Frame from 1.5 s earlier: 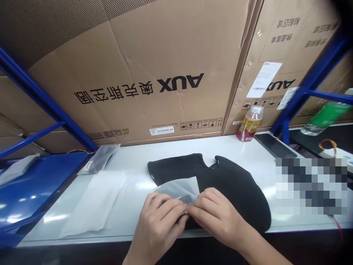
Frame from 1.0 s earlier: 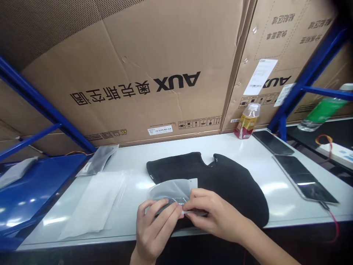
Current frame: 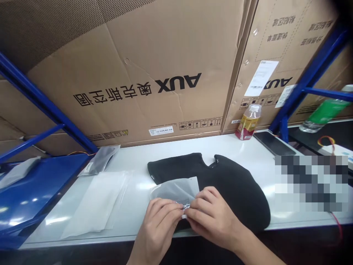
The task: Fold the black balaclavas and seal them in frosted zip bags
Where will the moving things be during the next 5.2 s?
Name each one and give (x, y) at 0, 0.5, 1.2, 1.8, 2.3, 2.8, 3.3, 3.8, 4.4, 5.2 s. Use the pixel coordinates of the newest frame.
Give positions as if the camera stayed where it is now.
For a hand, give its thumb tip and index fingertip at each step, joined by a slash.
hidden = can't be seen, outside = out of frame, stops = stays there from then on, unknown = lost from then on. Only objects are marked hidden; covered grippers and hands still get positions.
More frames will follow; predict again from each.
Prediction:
frosted zip bag with black balaclava inside: (176, 193) (177, 194) (177, 194) (176, 195) (177, 195) (178, 203) (177, 200) (172, 189) (175, 145) (173, 147)
black balaclava: (220, 187) (220, 187) (220, 187) (220, 187) (220, 187) (220, 187) (220, 187) (220, 187) (220, 187) (206, 190)
left hand: (177, 214)/(185, 216) (179, 212)/(186, 214) (181, 216)/(187, 219) (176, 215)/(185, 215) (178, 212)/(185, 217) (185, 233)/(184, 218) (180, 211)/(176, 185) (149, 188)/(157, 176) (174, 154)/(176, 148) (162, 162)/(164, 157)
right hand: (190, 214)/(187, 216) (190, 213)/(186, 215) (191, 212)/(191, 219) (191, 214)/(185, 215) (191, 216)/(186, 216) (217, 219)/(210, 220) (184, 202)/(178, 182) (207, 189)/(198, 177) (212, 194)/(203, 182) (210, 159)/(205, 156)

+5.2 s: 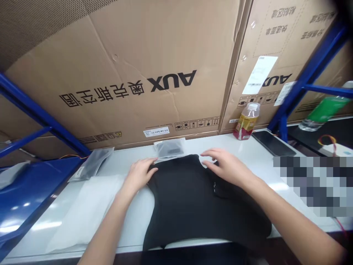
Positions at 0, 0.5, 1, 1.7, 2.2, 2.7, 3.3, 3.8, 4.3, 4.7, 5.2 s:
black balaclava: (200, 200) (195, 205) (196, 202) (199, 194) (180, 198) (185, 194) (174, 202) (179, 197) stops
frosted zip bag: (85, 212) (85, 212) (85, 212) (85, 212) (85, 212) (85, 212) (85, 212) (93, 200) (96, 203) (160, 198) (154, 188)
left hand: (156, 166)/(158, 160) (146, 189)/(151, 195) unknown
right hand: (206, 162)/(201, 159) (214, 187)/(207, 187) (253, 224)/(242, 216) (240, 180)/(249, 180) (195, 203)/(184, 191) (206, 177)/(211, 177) (182, 193)/(175, 175) (186, 197)/(181, 179) (187, 196)/(181, 186) (182, 196)/(184, 205) (174, 194)/(182, 183)

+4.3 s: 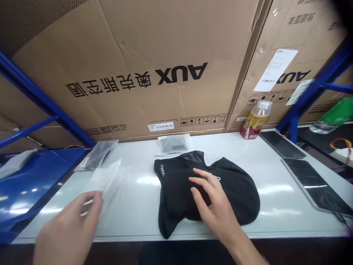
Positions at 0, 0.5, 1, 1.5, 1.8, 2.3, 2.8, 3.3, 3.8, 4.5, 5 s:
black balaclava: (183, 191) (183, 191) (186, 191) (199, 190) (186, 196) (183, 198) (182, 197) (181, 198) (178, 198) (177, 199) (183, 196)
frosted zip bag: (102, 191) (165, 191) (159, 182) (166, 184) (167, 178) (164, 180) (165, 185) (166, 186) (164, 186) (162, 186) (166, 183)
left hand: (101, 197)/(100, 199) (148, 194)/(149, 191) (150, 185)/(153, 179) (175, 188)/(181, 188) (167, 181)/(171, 179) (175, 195)/(180, 187) (175, 217)/(176, 186) (171, 209)/(179, 183) (173, 209)/(176, 181) (178, 216)/(177, 183) (172, 194)/(177, 185)
right hand: (193, 190)/(187, 181) (188, 190)/(189, 199) (179, 187)/(187, 178) (209, 175)/(210, 166) (197, 190)/(190, 176) (183, 195)/(182, 184) (198, 201)/(183, 179) (198, 195)/(183, 187) (191, 197)/(176, 185) (178, 202)/(169, 195) (194, 188)/(207, 203)

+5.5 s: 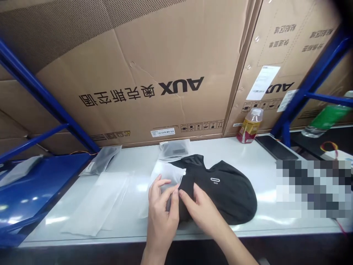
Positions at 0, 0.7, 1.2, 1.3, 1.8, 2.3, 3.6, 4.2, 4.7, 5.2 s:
black balaclava: (181, 197) (176, 198) (159, 190) hidden hidden hidden hidden hidden hidden hidden
frosted zip bag: (164, 184) (161, 184) (155, 189) (155, 191) (165, 189) (166, 190) (184, 180) (186, 179) (189, 179) (190, 179)
left hand: (174, 191)/(180, 185) (171, 199)/(174, 181) (161, 208)/(170, 190) (158, 210)/(168, 192) (162, 209)/(170, 194) (152, 211)/(166, 188) (181, 195)/(189, 184) (191, 181)/(197, 182) (201, 189)/(209, 189) (173, 194)/(182, 194)
right hand: (180, 190)/(180, 187) (168, 189)/(169, 190) (179, 202)/(172, 187) (175, 199)/(171, 195) (190, 187)/(183, 191) (190, 191)/(183, 194) (212, 192)/(206, 191) (214, 188)/(211, 192) (218, 189)/(215, 195) (225, 188)/(221, 196)

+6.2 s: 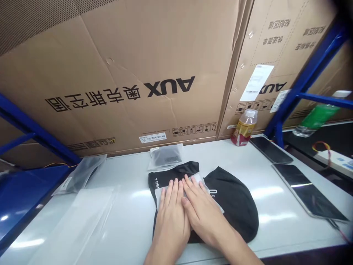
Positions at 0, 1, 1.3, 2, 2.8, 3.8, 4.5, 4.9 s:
frosted zip bag: (185, 197) (171, 154) stops
black balaclava with white logo: (205, 202) (205, 202) (204, 207) (200, 210) (197, 213) (201, 223) (209, 214) (211, 212)
left hand: (184, 207)/(185, 183) (176, 160)/(175, 148) (185, 211)/(189, 185) (153, 177)/(158, 177) (157, 245)/(165, 234) (155, 239)/(154, 244) (208, 209)/(211, 199) (210, 198)/(215, 197)
right hand: (183, 201)/(180, 183) (229, 176)/(231, 175) (239, 196)/(230, 189) (208, 171)/(200, 171) (259, 230)/(236, 224) (260, 246)/(258, 246) (246, 203)/(255, 204) (238, 189)/(247, 184)

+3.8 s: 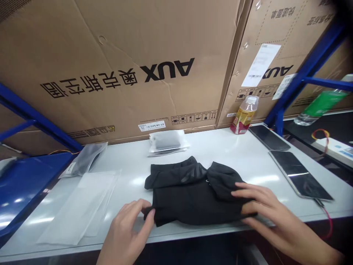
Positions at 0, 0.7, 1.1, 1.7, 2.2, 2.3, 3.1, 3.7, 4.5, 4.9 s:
black balaclava with white logo: (193, 199) (201, 192) (203, 190) (179, 193) (190, 192) (189, 193) (167, 192) (162, 184) (163, 187) (163, 187)
frosted zip bag: (78, 208) (78, 208) (78, 208) (78, 208) (78, 208) (78, 208) (78, 208) (78, 208) (99, 202) (150, 222)
left hand: (151, 211)/(150, 215) (201, 188)/(205, 180) (204, 179)/(208, 179) (168, 192)/(178, 173) (192, 202)/(195, 181) (189, 200)/(193, 180) (163, 187)/(173, 177) (166, 190)/(166, 172) (98, 216)/(98, 214) (147, 223)/(146, 231)
right hand: (245, 218)/(244, 218) (237, 183)/(245, 185) (230, 170)/(240, 167) (194, 202)/(179, 194) (202, 180)/(211, 189) (200, 179)/(212, 189) (179, 171)/(172, 162) (173, 193)/(166, 175) (197, 191)/(191, 194) (159, 214)/(168, 225)

